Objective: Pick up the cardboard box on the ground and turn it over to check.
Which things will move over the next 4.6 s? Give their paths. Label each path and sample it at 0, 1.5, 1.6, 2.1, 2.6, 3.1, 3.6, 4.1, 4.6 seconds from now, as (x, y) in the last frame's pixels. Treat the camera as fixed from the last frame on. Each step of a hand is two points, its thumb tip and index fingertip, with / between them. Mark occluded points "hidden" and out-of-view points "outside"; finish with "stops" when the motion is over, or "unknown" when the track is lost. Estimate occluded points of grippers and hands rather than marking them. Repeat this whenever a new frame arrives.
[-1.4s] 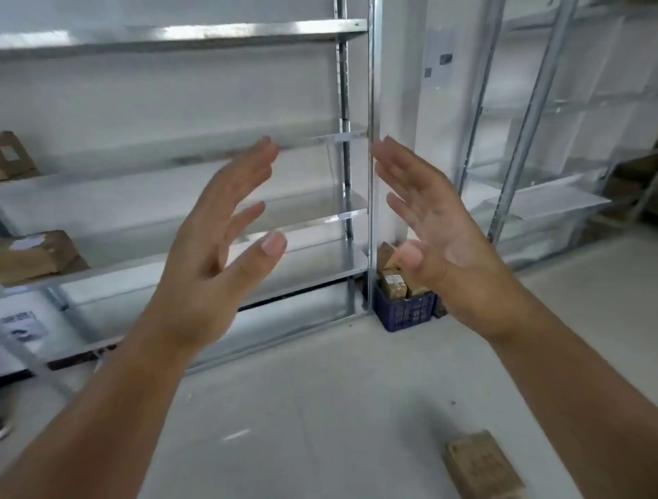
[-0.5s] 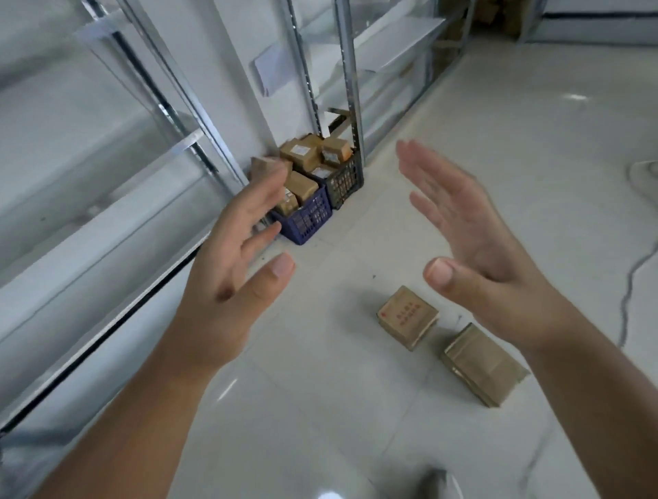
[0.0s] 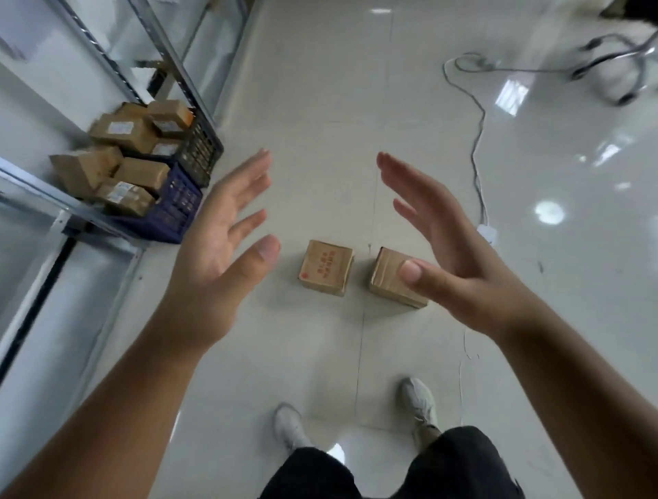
left hand: (281, 237)/(272, 164) (304, 247)/(307, 229) (305, 252)/(307, 236) (314, 267)/(312, 251) (315, 282)/(309, 253) (310, 290)/(306, 255) (312, 287)/(307, 254) (302, 261)/(310, 255) (313, 284)/(307, 258)
right hand: (390, 255)/(385, 170) (335, 258)/(347, 239) (334, 265)/(345, 247) (332, 274)/(344, 257) (333, 277)/(351, 259) (331, 294)/(349, 265) (333, 292)/(349, 263) (348, 266)/(348, 259) (330, 287)/(346, 263)

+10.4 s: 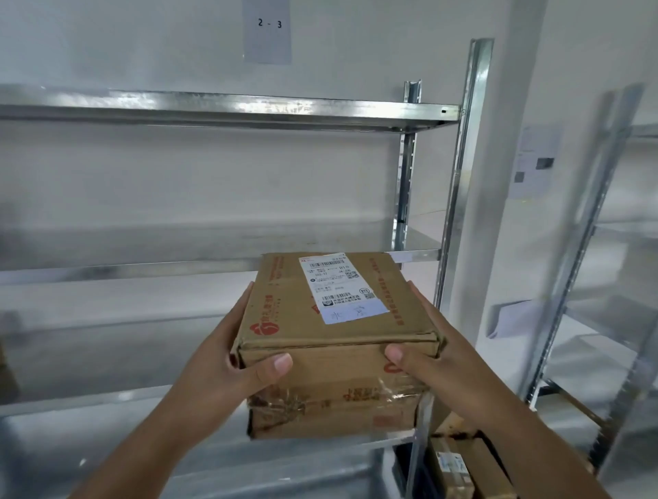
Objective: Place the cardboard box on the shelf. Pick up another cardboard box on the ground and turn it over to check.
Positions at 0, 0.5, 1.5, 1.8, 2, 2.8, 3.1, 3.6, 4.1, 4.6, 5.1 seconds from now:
small cardboard box with red print: (335, 342) (393, 259) (354, 224) (353, 223) (354, 222) (354, 222) (354, 222) (354, 222) (354, 222) (354, 222) hidden
left hand: (297, 365)/(269, 287) (386, 258)/(359, 220) (345, 215)/(339, 201) (347, 213)/(337, 201) (348, 212)/(335, 196) (389, 202)/(353, 161) (391, 215)/(354, 170) (291, 259)/(266, 187) (255, 300)/(267, 219) outside/(442, 320) unknown
right hand: (383, 352)/(403, 280) (430, 246)/(428, 221) (375, 210)/(381, 196) (374, 208)/(381, 194) (374, 209)/(384, 191) (449, 193)/(436, 154) (448, 212)/(433, 172) (350, 253)/(359, 190) (330, 303)/(377, 218) unknown

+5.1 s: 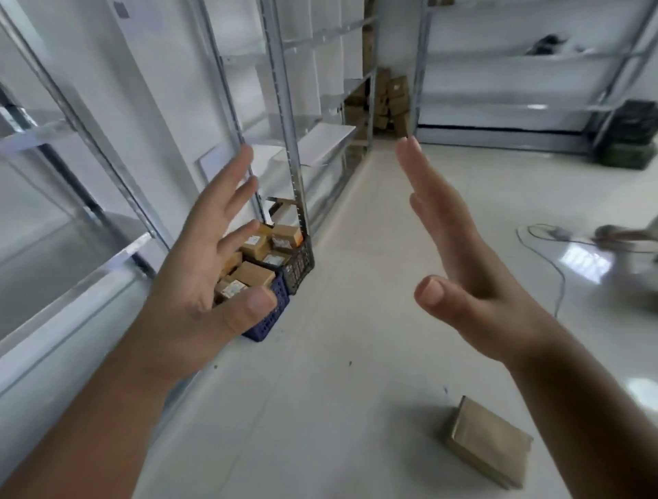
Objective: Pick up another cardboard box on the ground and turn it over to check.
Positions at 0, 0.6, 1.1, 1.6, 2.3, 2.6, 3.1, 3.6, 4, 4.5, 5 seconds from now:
larger plain creased cardboard box: (489, 442) (489, 442) (489, 442) (489, 442) (489, 442) (491, 440) (489, 437) (493, 435) (497, 423) (497, 427) (494, 429)
left hand: (278, 280)/(256, 159) (463, 400)/(447, 314) (524, 390)/(509, 323) (656, 414)/(603, 359) (498, 425)/(490, 397) (475, 431)/(465, 400) (470, 430)/(462, 397) (477, 428)/(469, 397) (473, 411)/(463, 392) (470, 430)/(466, 401) (468, 435)/(461, 402)
right hand: (394, 261)/(402, 161) (546, 415)/(554, 341) (609, 415)/(623, 359) outside (532, 440)/(542, 426) (505, 450)/(532, 440) (505, 448)/(530, 435) (508, 448)/(528, 432) (526, 444)/(541, 438) (517, 452)/(535, 439) (510, 463)/(531, 443)

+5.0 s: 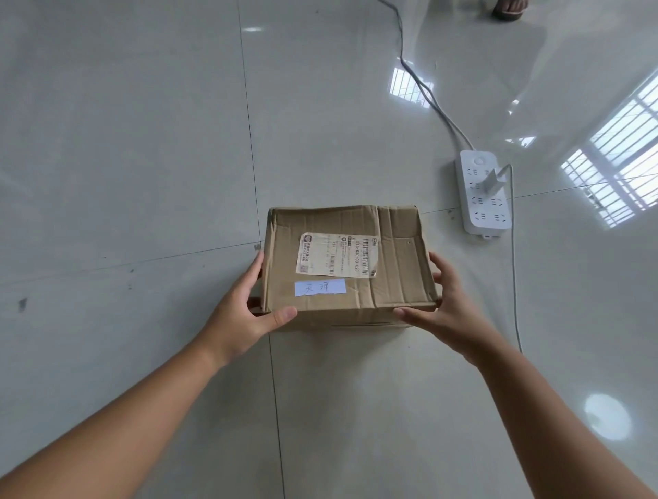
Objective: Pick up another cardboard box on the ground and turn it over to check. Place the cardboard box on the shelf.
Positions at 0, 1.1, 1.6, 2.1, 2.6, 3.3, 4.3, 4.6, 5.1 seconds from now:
right hand: (396, 316)/(422, 252) (394, 312)/(422, 236) (397, 306)/(422, 224) unknown

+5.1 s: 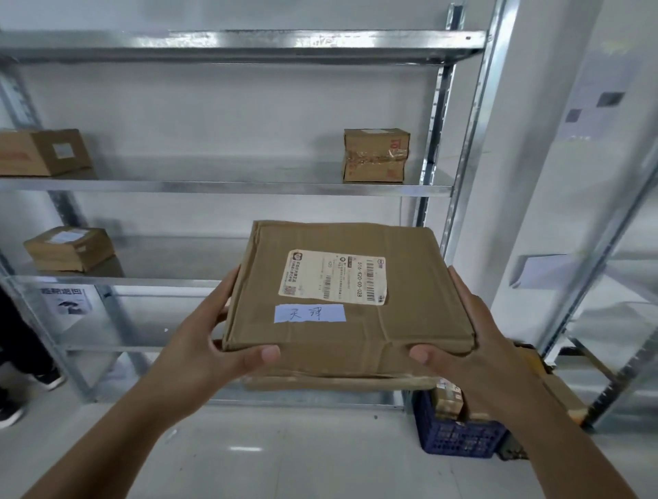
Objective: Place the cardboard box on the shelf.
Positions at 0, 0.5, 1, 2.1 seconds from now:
larger plain creased cardboard box: (347, 303) (414, 290) (369, 253) (362, 244)
left hand: (282, 366)/(261, 263) (374, 309)/(343, 254) (338, 265)/(326, 233) (347, 248)/(342, 235)
right hand: (415, 360)/(456, 267) (460, 324)/(479, 266) (398, 278)/(409, 240) (376, 254)/(382, 238)

